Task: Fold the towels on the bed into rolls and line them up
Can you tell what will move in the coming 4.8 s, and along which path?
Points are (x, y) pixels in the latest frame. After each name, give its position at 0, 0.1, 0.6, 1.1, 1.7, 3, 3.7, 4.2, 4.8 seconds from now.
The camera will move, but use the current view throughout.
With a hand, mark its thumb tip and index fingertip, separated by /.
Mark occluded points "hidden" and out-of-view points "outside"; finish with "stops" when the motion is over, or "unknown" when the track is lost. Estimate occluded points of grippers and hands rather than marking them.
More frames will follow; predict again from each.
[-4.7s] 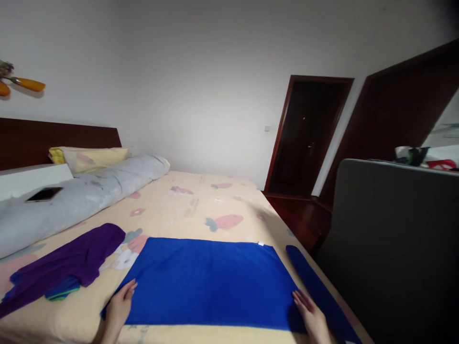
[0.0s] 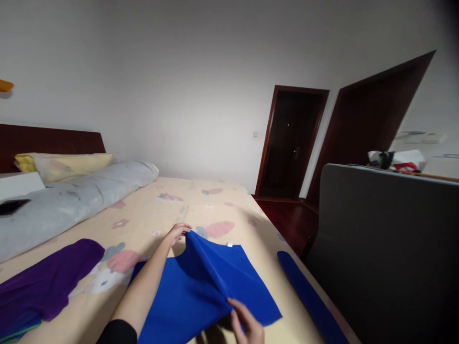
blue towel with white tag: (204, 287) (192, 287) (198, 266) (201, 259) (199, 258) (199, 284) (198, 298) stops
left hand: (192, 230)/(192, 230) (185, 226)/(185, 225) (161, 215)/(161, 209) (158, 217)/(154, 216) (157, 217)/(155, 216) (150, 329)/(152, 329) (162, 324)/(160, 334) (191, 335)/(195, 305) (188, 310)/(201, 286)

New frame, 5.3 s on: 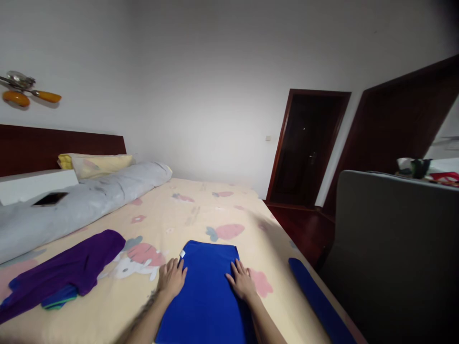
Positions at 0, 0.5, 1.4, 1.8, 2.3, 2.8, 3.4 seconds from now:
left hand: (185, 269)/(184, 260) (191, 251)/(190, 247) (192, 252)/(190, 246) (189, 254)/(190, 247) (189, 251)/(191, 245) (190, 254)/(189, 244) (186, 253)/(183, 244)
right hand: (225, 274)/(231, 263) (222, 264)/(225, 255) (230, 256)/(234, 251) stops

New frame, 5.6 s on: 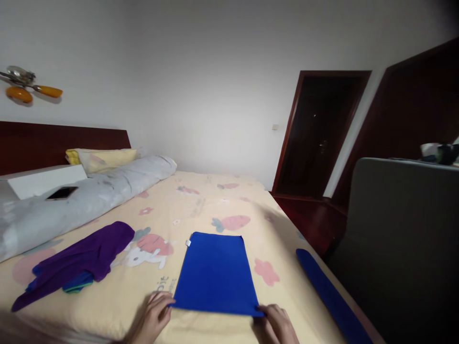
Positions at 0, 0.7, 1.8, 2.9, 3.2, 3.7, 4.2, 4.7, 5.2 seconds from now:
blue towel with white tag: (217, 273) (216, 271) (217, 271) (216, 260) (217, 261) (216, 261) (216, 270) (216, 266) (215, 266)
left hand: (168, 306)/(175, 302) (171, 291)/(180, 281) (182, 304)/(191, 284) (208, 291)/(216, 273) (199, 289)/(206, 271) (176, 282)/(190, 274) (176, 282)/(183, 279) (202, 288)/(212, 268) (185, 284)/(193, 267)

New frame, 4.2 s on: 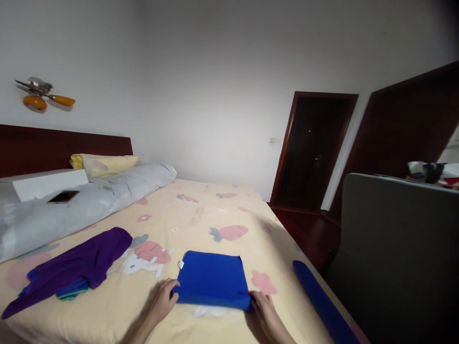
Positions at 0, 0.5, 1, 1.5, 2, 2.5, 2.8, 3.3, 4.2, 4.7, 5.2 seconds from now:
blue towel with white tag: (213, 280) (213, 276) (212, 276) (211, 279) (212, 277) (210, 276) (210, 275) (210, 280) (211, 276) (211, 270) (228, 289)
left hand: (173, 292)/(180, 289) (199, 299)/(209, 278) (181, 295)/(190, 276) (173, 288)/(181, 282) (190, 288)/(200, 267) (188, 290)/(198, 273) (175, 289)/(189, 276) (176, 279)/(182, 272) (188, 286)/(196, 269) (176, 285)/(187, 270) (225, 332)/(225, 308)
right hand: (251, 299)/(247, 299) (224, 294)/(219, 276) (242, 303)/(235, 285) unknown

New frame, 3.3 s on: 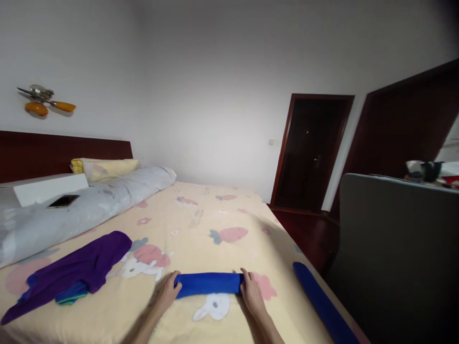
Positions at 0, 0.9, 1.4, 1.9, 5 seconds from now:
blue towel with white tag: (209, 283) (210, 279) (210, 273) (227, 292) (298, 301)
left hand: (175, 282)/(181, 276) (188, 290)/(195, 272) (175, 289)/(186, 273) (225, 336)/(224, 312) (107, 247)/(106, 248)
right hand: (246, 283)/(241, 270) (235, 289)/(231, 272) (243, 270)/(237, 266) (233, 257)/(220, 245) unknown

